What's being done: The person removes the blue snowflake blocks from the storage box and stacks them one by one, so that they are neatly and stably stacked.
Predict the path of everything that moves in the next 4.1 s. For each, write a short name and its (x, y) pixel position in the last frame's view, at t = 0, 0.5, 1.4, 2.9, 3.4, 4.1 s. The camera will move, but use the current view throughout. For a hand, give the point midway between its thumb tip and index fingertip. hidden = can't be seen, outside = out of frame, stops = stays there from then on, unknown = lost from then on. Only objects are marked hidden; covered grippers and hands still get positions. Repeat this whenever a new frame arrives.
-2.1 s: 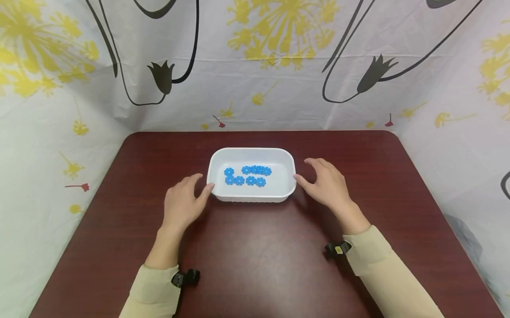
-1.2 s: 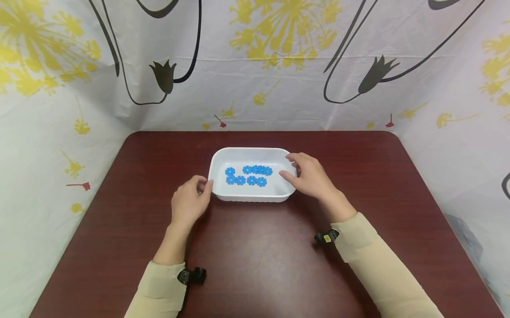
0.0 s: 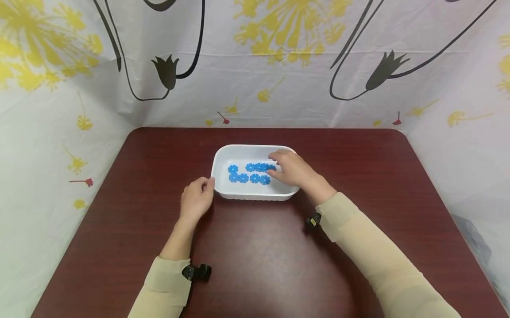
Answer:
blue snowflake block: (272, 168) (272, 168) (270, 168) (297, 152) (308, 153) (310, 164)
right hand: (272, 165) (271, 166) (273, 169) (299, 153) (311, 154) (312, 164)

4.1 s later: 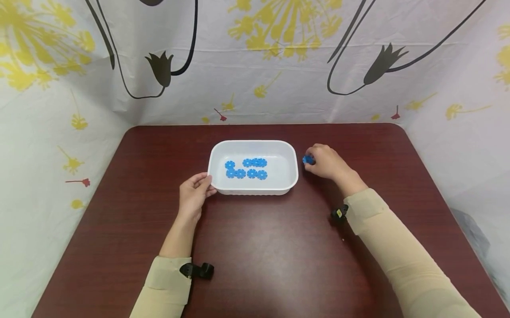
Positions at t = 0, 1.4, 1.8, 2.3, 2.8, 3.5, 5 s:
right hand: (310, 160) (307, 152) (300, 145) (288, 147) (278, 154) (270, 164) (267, 176)

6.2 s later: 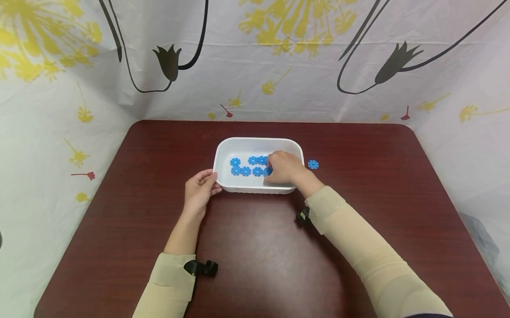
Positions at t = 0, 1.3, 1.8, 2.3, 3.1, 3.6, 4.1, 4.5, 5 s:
blue snowflake block: (267, 172) (278, 159) (285, 156) (293, 154) (305, 152) (313, 154) (314, 160) stops
right hand: (272, 175) (283, 161) (291, 159) (300, 156) (310, 154) (319, 156) (320, 162) stops

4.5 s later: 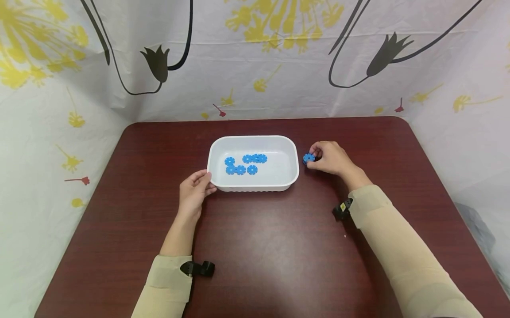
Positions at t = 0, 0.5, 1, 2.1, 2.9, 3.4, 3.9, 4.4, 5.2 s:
right hand: (315, 159) (315, 160) (314, 161) (290, 141) (271, 151) (268, 153) (268, 156) (269, 160) (268, 161)

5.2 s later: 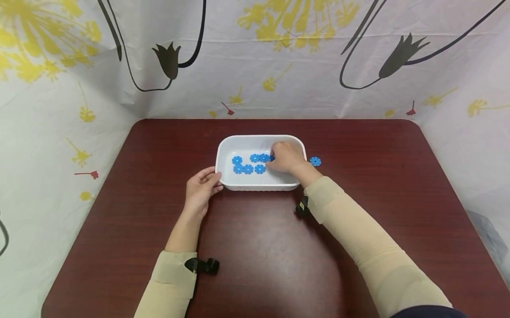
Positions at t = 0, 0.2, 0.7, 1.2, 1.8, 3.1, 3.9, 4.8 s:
blue snowflake block: (270, 158) (270, 159) (269, 158) (269, 157) (270, 158) (269, 153) (279, 150) (305, 146)
right hand: (275, 161) (275, 162) (272, 162) (273, 159) (273, 159) (274, 156) (284, 153) (310, 149)

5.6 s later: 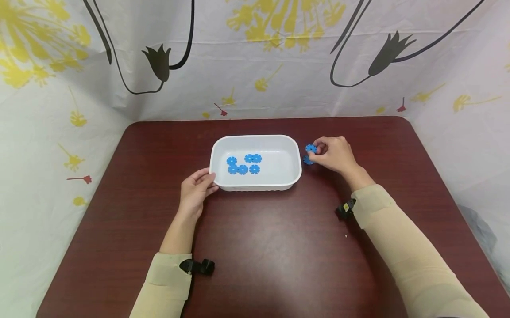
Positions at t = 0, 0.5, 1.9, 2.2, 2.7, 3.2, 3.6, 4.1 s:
blue snowflake block: (311, 148) (311, 155) (309, 159) (308, 161) (308, 161) (308, 161) (308, 161) hidden
right hand: (317, 150) (317, 156) (315, 160) (316, 154) (315, 139) (298, 135) (284, 136) (274, 142)

